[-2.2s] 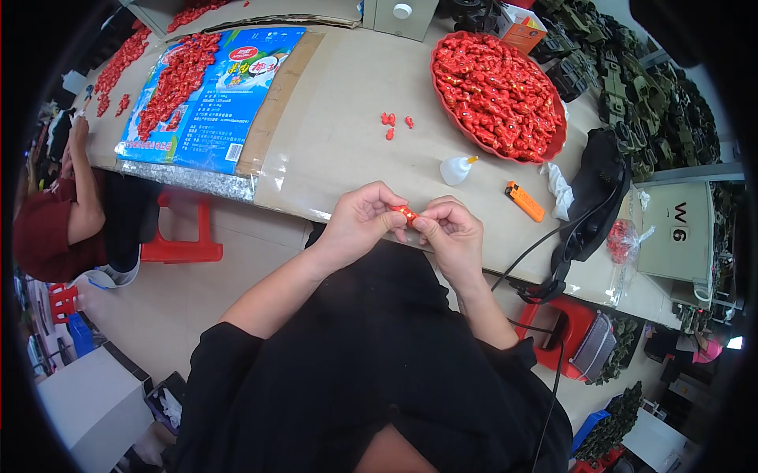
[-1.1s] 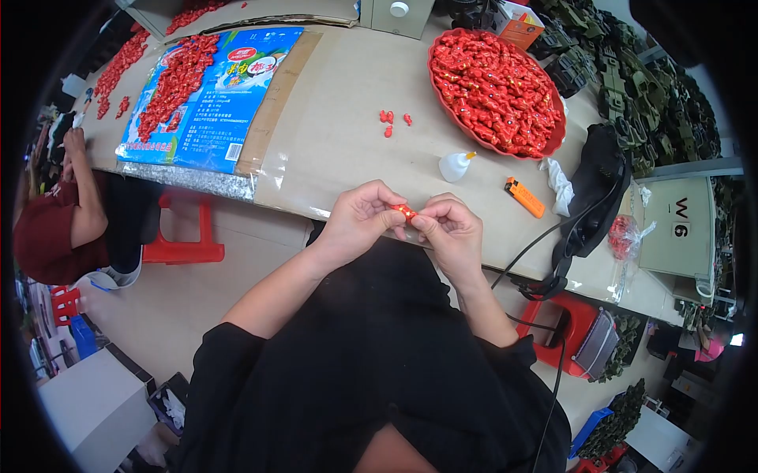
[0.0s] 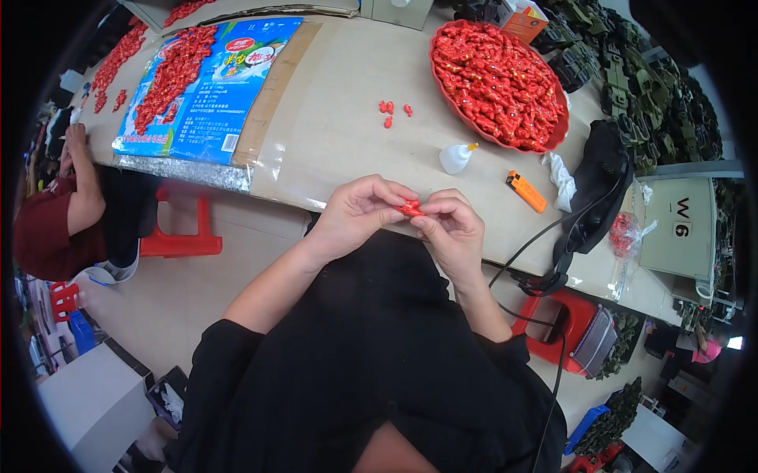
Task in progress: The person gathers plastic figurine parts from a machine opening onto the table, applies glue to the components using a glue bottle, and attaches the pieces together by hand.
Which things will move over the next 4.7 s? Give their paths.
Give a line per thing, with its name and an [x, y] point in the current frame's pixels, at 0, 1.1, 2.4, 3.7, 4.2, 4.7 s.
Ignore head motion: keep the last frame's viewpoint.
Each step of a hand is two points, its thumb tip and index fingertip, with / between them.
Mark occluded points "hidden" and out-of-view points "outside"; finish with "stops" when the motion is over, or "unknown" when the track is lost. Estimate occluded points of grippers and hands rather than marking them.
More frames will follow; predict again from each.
left hand: [399, 213]/[397, 205] [402, 204]/[404, 197] [404, 204]/[404, 197] outside outside outside
right hand: [417, 219]/[421, 210] [423, 207]/[421, 206] [425, 206]/[423, 204] [470, 178]/[474, 177] stops

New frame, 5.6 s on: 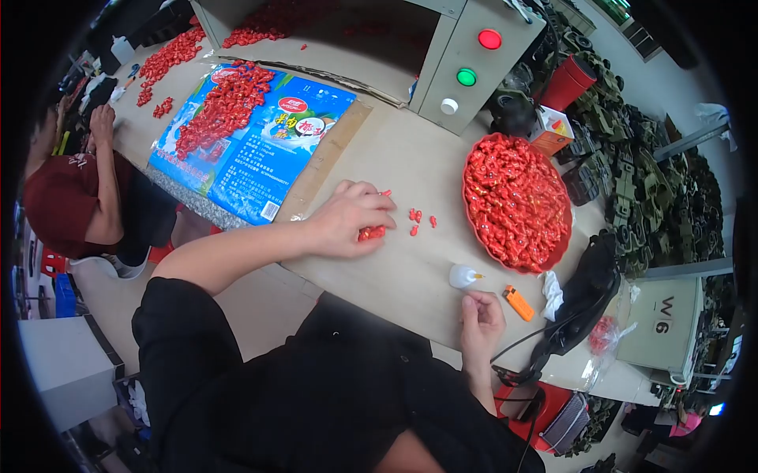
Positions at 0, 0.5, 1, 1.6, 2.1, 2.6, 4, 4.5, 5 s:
white glue bottle with yellow nozzle: [463, 277] [463, 277] [463, 277] [463, 277] [463, 277] [463, 277] [473, 280] [483, 286] [464, 299]
handful of small red pieces: [360, 27] [360, 27] [360, 27] [360, 27] [363, 27] hidden [431, 230] stops
red figurine body: hidden [394, 255] [394, 255] [394, 255] [394, 255] [394, 255] [400, 266] [409, 262] [407, 272]
left hand: [376, 238]/[388, 225] [375, 186]/[387, 182] [383, 46]/[388, 41] [435, 50]/[441, 43] [395, 26]/[394, 29] [447, 222]/[433, 210] [403, 284]/[401, 267] [412, 283]/[410, 256] [411, 289]/[407, 269]
right hand: [467, 300]/[468, 296] [467, 299]/[469, 296] [468, 297]/[471, 295] [467, 296]/[472, 294] [469, 297]/[470, 297] [469, 303]/[470, 300] [465, 288]/[478, 272] [491, 294]/[492, 279] [461, 305]/[470, 290]

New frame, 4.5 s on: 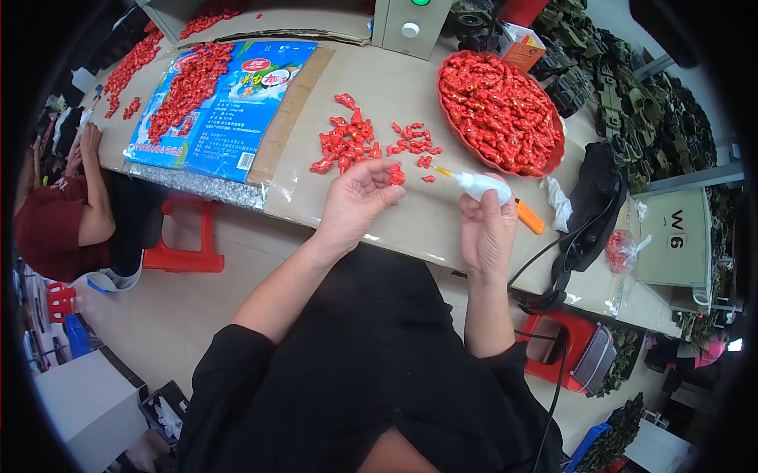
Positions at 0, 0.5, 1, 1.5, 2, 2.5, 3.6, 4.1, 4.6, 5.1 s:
white glue bottle with yellow nozzle: [482, 187] [463, 202] [461, 205] [460, 204] [460, 203] [460, 205] [460, 202] [457, 202] stops
red figurine body: [396, 176] [396, 189] stops
left hand: [402, 192]/[395, 166] [402, 202]/[394, 180] [402, 202]/[394, 181] [402, 202]/[394, 181] [402, 202]/[394, 181] [400, 200]/[392, 179] [380, 177]/[393, 187] [381, 176]/[393, 186] [380, 177]/[391, 184] [385, 184]/[391, 179]
right hand: [492, 189]/[489, 176] [461, 204]/[468, 190] [456, 207]/[465, 194] [454, 206]/[464, 193] [454, 206]/[464, 193] [455, 207]/[465, 194] [457, 203]/[461, 192] [453, 204]/[460, 192] [451, 206]/[460, 194] [444, 210]/[458, 196]

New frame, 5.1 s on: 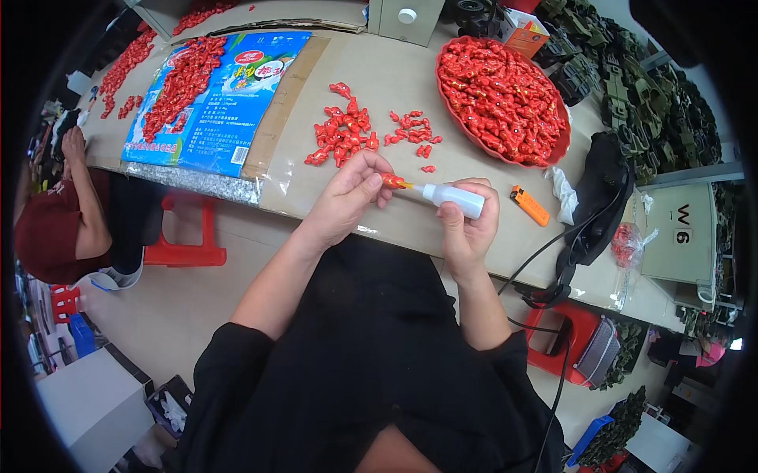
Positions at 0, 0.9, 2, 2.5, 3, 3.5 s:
white glue bottle with yellow nozzle: [455, 199] [496, 184] [487, 183] stops
red figurine body: [391, 181] [384, 185] [396, 200] [409, 211] stops
small red figurine piece: [429, 169] [429, 169] hidden [431, 207] [421, 215] [422, 215]
left hand: [381, 175]/[388, 170] [370, 172]/[381, 173] [382, 186]/[393, 188] [401, 201]/[409, 198] stops
right hand: [443, 202]/[458, 188] [485, 182]/[503, 171] [427, 183]/[431, 176] [442, 209]/[436, 206] [428, 219]/[429, 216] [429, 217]/[429, 217]

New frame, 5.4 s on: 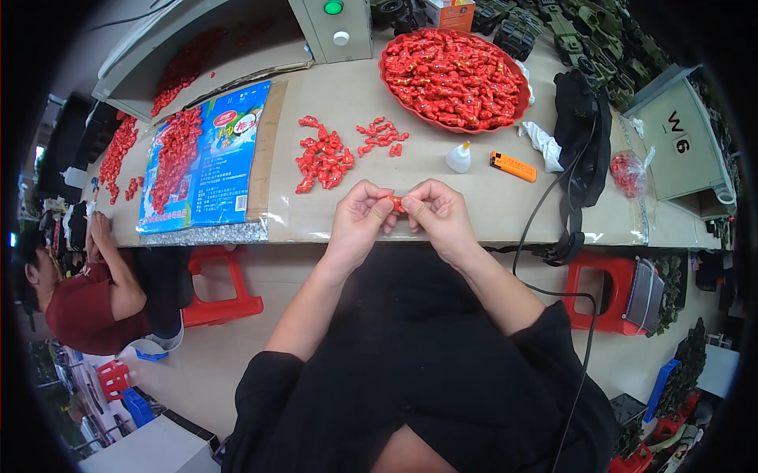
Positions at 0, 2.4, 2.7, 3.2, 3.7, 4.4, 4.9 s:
small red figurine piece: [403, 206] [404, 206] [404, 206] [406, 201] [408, 202] [409, 202] [411, 192]
right hand: [406, 198]/[409, 202] [408, 200]/[410, 204] [407, 200]/[410, 204] [413, 204]/[413, 197] [413, 206]/[413, 198] [418, 201]/[414, 199] [431, 198]/[424, 197]

